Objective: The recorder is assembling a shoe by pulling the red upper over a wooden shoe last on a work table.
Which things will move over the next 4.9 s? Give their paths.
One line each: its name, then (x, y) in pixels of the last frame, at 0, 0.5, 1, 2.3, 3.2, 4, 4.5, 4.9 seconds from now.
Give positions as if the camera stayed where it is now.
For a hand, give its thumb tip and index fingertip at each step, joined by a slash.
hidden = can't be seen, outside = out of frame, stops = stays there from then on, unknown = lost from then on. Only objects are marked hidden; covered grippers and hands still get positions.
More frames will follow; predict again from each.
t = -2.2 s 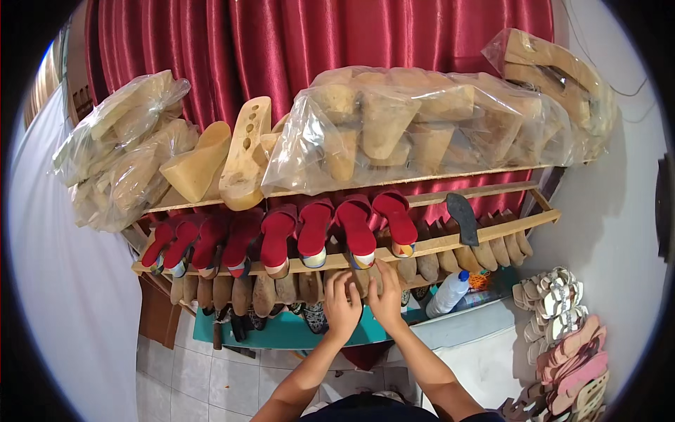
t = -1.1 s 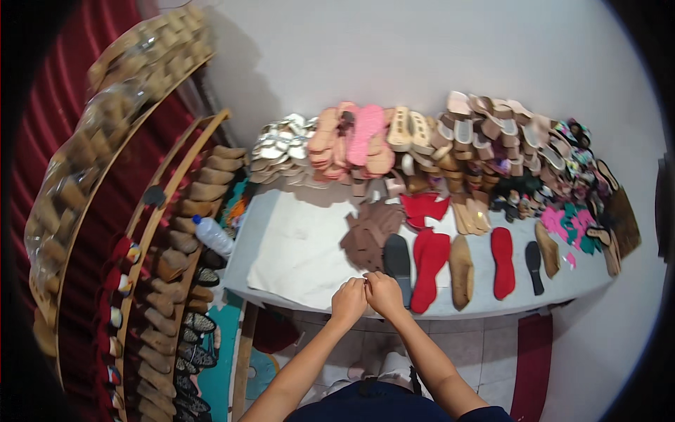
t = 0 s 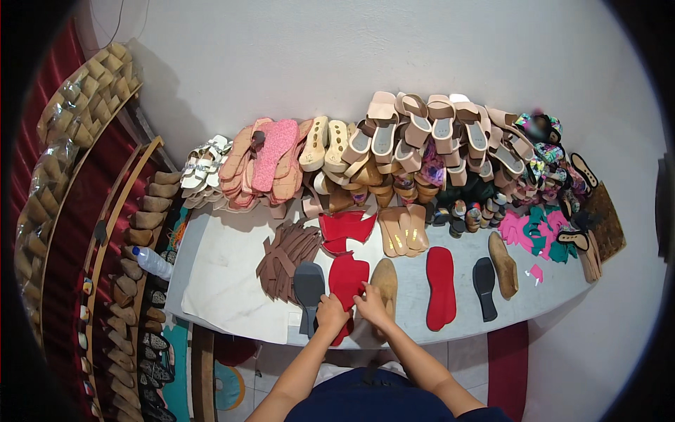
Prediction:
wooden shoe last: (384, 290) (384, 290) (384, 298) (331, 282) (320, 291) (318, 319) (316, 325) (330, 335)
dark red shoe upper: (348, 227) (348, 227) (348, 227) (348, 227) (391, 212) (369, 280) (362, 281) (375, 293)
tan and cream strap piece: hidden hidden hidden hidden hidden (392, 239) (392, 239) (418, 251)
left hand: (353, 310)/(333, 300) (338, 291)/(341, 279) (332, 273)/(344, 276) (313, 274)/(338, 277) (298, 280)/(330, 289) (301, 306)/(328, 319) (298, 313)/(326, 323) (312, 322)/(342, 331)
right hand: (355, 296)/(363, 283) (345, 295)/(354, 280) (380, 305)/(399, 286) (343, 276)/(349, 265) (418, 219)/(421, 216) (360, 298)/(366, 285) (387, 273)/(401, 271) (397, 294)/(399, 292)

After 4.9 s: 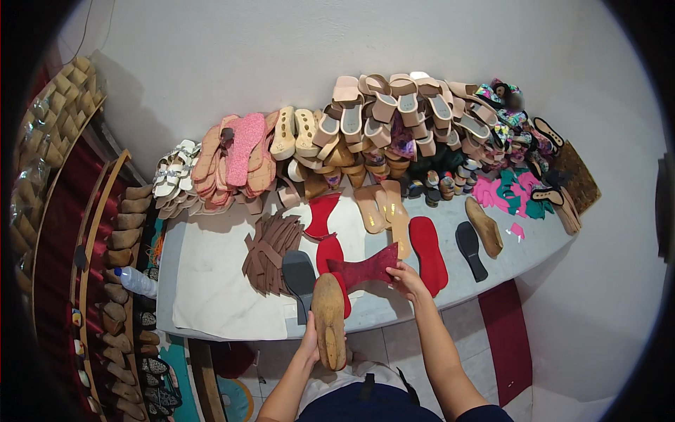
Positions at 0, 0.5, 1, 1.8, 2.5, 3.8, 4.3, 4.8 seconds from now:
wooden shoe last: (329, 321) (350, 329) (342, 315) (370, 271) (379, 261) (374, 286) (359, 296) (356, 298)
red insole: hidden hidden hidden (389, 257) hidden hidden hidden (345, 272)
dark red shoe upper: (365, 270) (410, 249) (383, 250) stops
tan and cream strap piece: (399, 224) (451, 229) (418, 215) (405, 238) (400, 223) (428, 207) stops
left hand: (308, 311)/(340, 315) (329, 318)/(360, 325) (321, 303)/(352, 310) (354, 254)/(383, 270) (362, 248)/(388, 258) (353, 275)/(382, 282) (341, 294)/(374, 298) (337, 293)/(369, 307)
right hand: (387, 268)/(388, 266) (425, 260)/(427, 252) (402, 257)/(403, 248) (400, 254)/(415, 245) (419, 232)/(417, 226) (391, 233)/(362, 234) (374, 248)/(359, 246) (374, 247)/(363, 246)

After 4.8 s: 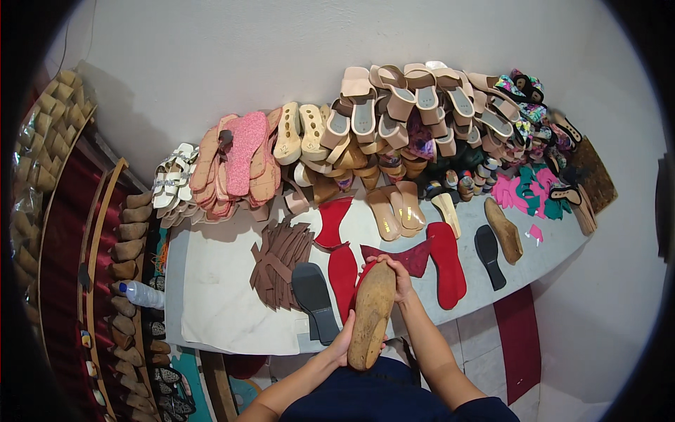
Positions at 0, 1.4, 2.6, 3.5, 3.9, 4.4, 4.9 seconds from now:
wooden shoe last: (371, 314) (335, 305) (349, 322) (353, 315) (352, 315) (354, 316) (356, 325)
red insole: (360, 287) (336, 354) hidden hidden hidden hidden hidden
dark red shoe upper: (398, 260) (396, 246) (344, 275) (352, 284) (350, 282) (357, 286) (348, 286)
left hand: (351, 309)/(384, 322) (320, 301)/(348, 304) (333, 314)/(362, 320) (336, 320)/(366, 324) (333, 319)/(366, 324) (336, 321)/(368, 325) (342, 321)/(371, 327)
right hand: (390, 260)/(379, 259) (401, 253)/(404, 246) (360, 269)/(355, 261) (386, 277)/(392, 263) (384, 278)/(383, 265) (395, 273)/(403, 257) (358, 278)/(353, 265)

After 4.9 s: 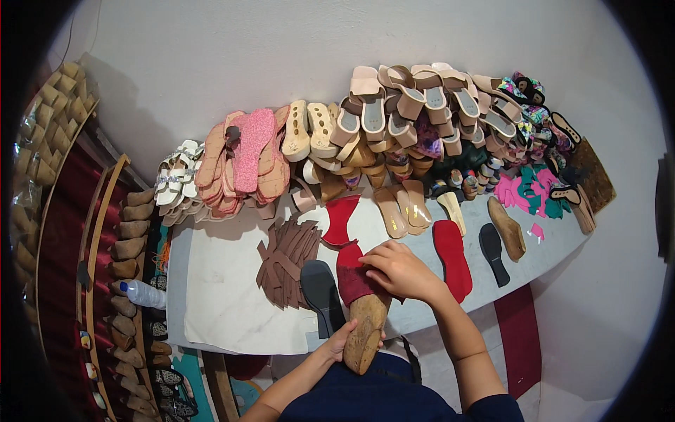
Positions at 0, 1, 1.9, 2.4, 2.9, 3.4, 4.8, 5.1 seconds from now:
wooden shoe last: (366, 322) (367, 307) (358, 304) (348, 288) (356, 300) (362, 306) (355, 306) (354, 306)
dark red shoe upper: (362, 282) (376, 224) (368, 257) (354, 249) (359, 249) (352, 258) (355, 271) (355, 272)
left hand: (353, 318)/(380, 324) (353, 310)/(379, 315) (348, 300)/(371, 306) (337, 286)/(361, 292) (344, 296)/(371, 302) (353, 299)/(374, 308) (339, 306)/(366, 312) (314, 292)/(319, 295)
right hand: (371, 274)/(366, 260) (386, 248)/(381, 216) (381, 268)/(380, 259) (380, 281)/(372, 257) (371, 253)/(382, 237) (364, 242)/(367, 235) (355, 246)/(355, 244) (354, 246)/(353, 245)

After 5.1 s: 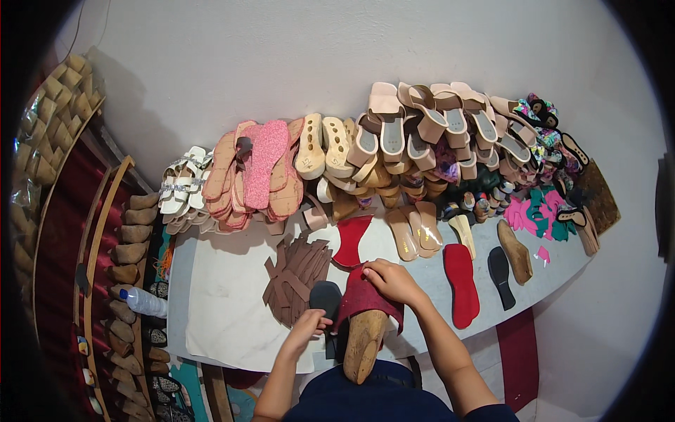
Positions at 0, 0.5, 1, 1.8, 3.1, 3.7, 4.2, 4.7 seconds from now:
left hand: (322, 312)/(326, 315) (337, 293)/(342, 291) (341, 295)/(350, 288) (339, 292)/(363, 289) (347, 302)/(355, 301) (332, 291)/(345, 289) (332, 289)/(342, 284) (339, 287)/(348, 291)
right hand: (368, 271)/(366, 269) (366, 271)/(364, 269) (357, 273)/(356, 269) (355, 274)/(353, 270) (357, 274)/(357, 270) (351, 276)/(349, 273) stops

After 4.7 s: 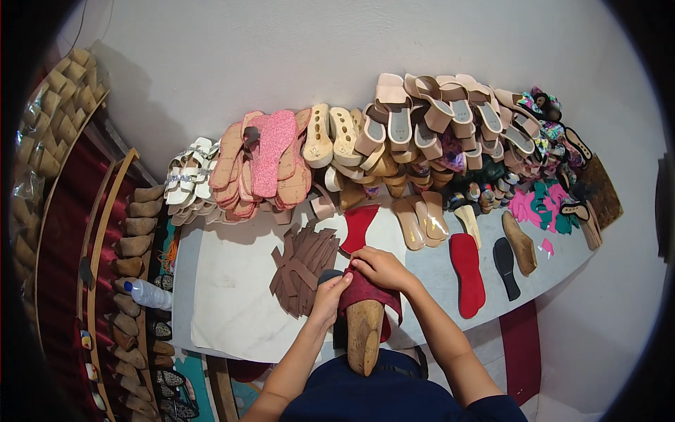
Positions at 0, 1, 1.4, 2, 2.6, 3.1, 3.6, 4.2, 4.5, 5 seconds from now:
wooden shoe last: (365, 321) (366, 321) (367, 320) (364, 319) (360, 315) (358, 314) stops
red insole: hidden hidden hidden hidden (349, 261) (347, 261) (340, 262) (337, 264) stops
dark red shoe upper: (368, 289) (368, 290) (371, 290) (370, 287) (369, 285) (367, 284) (362, 284) (354, 284) stops
left hand: (348, 274)/(357, 278) (320, 275)/(353, 267) (326, 294)/(358, 293) (345, 277)/(356, 276) (347, 274)/(358, 274) (344, 275)/(355, 275) (341, 276)/(350, 275) (337, 276)/(350, 275) (335, 278)/(345, 275) (335, 278)/(344, 274)
right hand: (357, 263)/(355, 258) (359, 264)/(357, 259) (361, 264)/(359, 259) (357, 261)/(356, 258) (370, 246)/(359, 245) (381, 243)/(372, 244) (385, 255)/(384, 266) (372, 260)/(362, 266) (372, 262)/(373, 274) (372, 263)/(361, 278)

